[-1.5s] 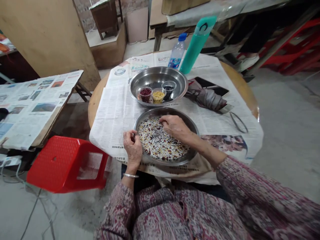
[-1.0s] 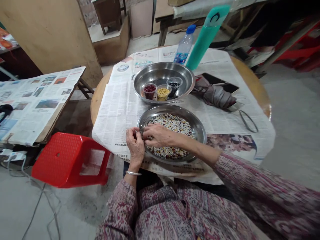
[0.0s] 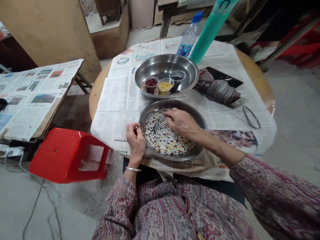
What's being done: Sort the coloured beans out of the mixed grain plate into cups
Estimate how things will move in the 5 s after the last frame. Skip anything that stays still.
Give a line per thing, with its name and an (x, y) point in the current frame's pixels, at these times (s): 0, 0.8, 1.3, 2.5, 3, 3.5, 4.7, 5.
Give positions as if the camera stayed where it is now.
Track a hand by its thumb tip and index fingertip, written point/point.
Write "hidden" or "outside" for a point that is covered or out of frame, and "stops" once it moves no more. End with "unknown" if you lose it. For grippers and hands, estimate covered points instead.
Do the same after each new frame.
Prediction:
right hand: (167, 117)/(161, 117) (177, 137)/(177, 141) (172, 120)/(166, 118) (164, 118)/(162, 114) (155, 145)/(151, 147) (175, 134)/(172, 130) (176, 117)/(167, 111) (159, 132)/(152, 130)

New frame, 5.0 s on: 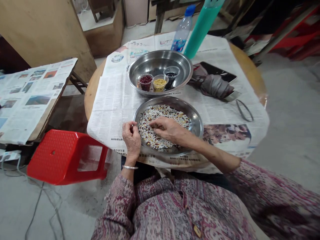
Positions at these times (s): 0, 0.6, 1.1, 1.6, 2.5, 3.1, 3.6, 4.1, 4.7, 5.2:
left hand: (133, 127)/(136, 125) (133, 127)/(136, 125) (132, 126)/(135, 125) (133, 126)/(136, 125) (133, 127)/(136, 125) (133, 126)/(136, 125) (133, 127)/(136, 125) (133, 126)/(136, 125) (133, 126)/(135, 125) (141, 125)/(148, 116)
right hand: (155, 129)/(148, 128) (172, 118)/(164, 115) (151, 135)/(145, 136) (158, 119)/(156, 121) (169, 129)/(167, 126) (165, 118)/(163, 119) (155, 130)/(147, 131) (144, 111)/(143, 114) (170, 127)/(166, 129) (186, 129)/(181, 129)

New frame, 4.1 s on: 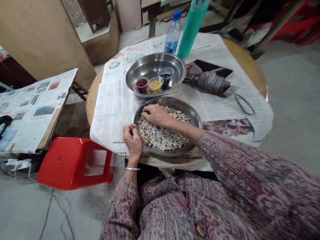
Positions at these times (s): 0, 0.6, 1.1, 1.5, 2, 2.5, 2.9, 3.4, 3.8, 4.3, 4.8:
mixed grains and coloured beans: (164, 129) (163, 128) (167, 127) (168, 127) (171, 124) (173, 125) (168, 125) stops
left hand: (133, 129)/(135, 128) (133, 129)/(135, 128) (140, 127)/(146, 118) (153, 120)/(155, 117) (175, 138)/(186, 140) (165, 117)/(162, 114) (171, 127)/(174, 124) (172, 113)/(173, 108) (163, 122)/(166, 122) (170, 141)/(174, 143) (160, 126)/(160, 118)
right hand: (143, 114)/(142, 116) (169, 127)/(165, 130) (184, 128)/(179, 129) (185, 129)/(178, 128) (190, 128)/(182, 120) stops

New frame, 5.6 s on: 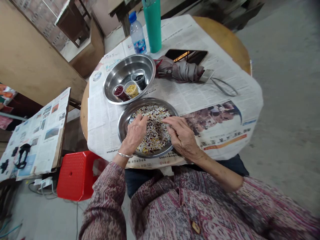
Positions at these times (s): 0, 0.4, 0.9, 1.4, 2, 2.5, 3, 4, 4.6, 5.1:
left hand: (145, 123)/(148, 122) (150, 148)/(147, 137) (157, 119)/(156, 108) (152, 133)/(158, 133) (141, 123)/(146, 120) (157, 136)/(161, 131) (168, 131)/(170, 119) (156, 132)/(162, 132) (149, 125)/(149, 117) (151, 136)/(156, 137)

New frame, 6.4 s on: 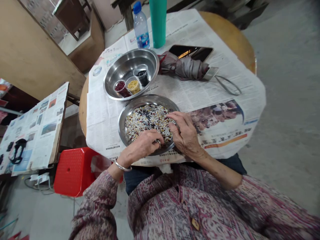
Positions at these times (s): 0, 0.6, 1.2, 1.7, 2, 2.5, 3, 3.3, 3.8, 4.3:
left hand: (158, 141)/(164, 144) (144, 117)/(146, 116) (156, 122)/(162, 121) (147, 138)/(143, 130) (150, 126)/(156, 123) (148, 121)/(151, 117) (163, 136)/(169, 133) (146, 117)/(150, 115) (155, 128)/(158, 124) (164, 124)/(161, 107)

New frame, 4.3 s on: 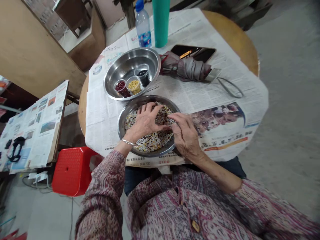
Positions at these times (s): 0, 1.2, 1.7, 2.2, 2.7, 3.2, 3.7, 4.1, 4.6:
left hand: (164, 125)/(161, 107) (126, 133)/(129, 131) (125, 132)/(128, 129) (122, 132)/(126, 126) (123, 132)/(127, 128) stops
right hand: (173, 125)/(166, 116) (156, 141)/(152, 144) (137, 128)/(134, 126) (143, 132)/(137, 132) (141, 129)/(137, 130) (138, 141)/(134, 143) (133, 135)/(129, 131) (150, 149)/(146, 153) (145, 121)/(144, 115)

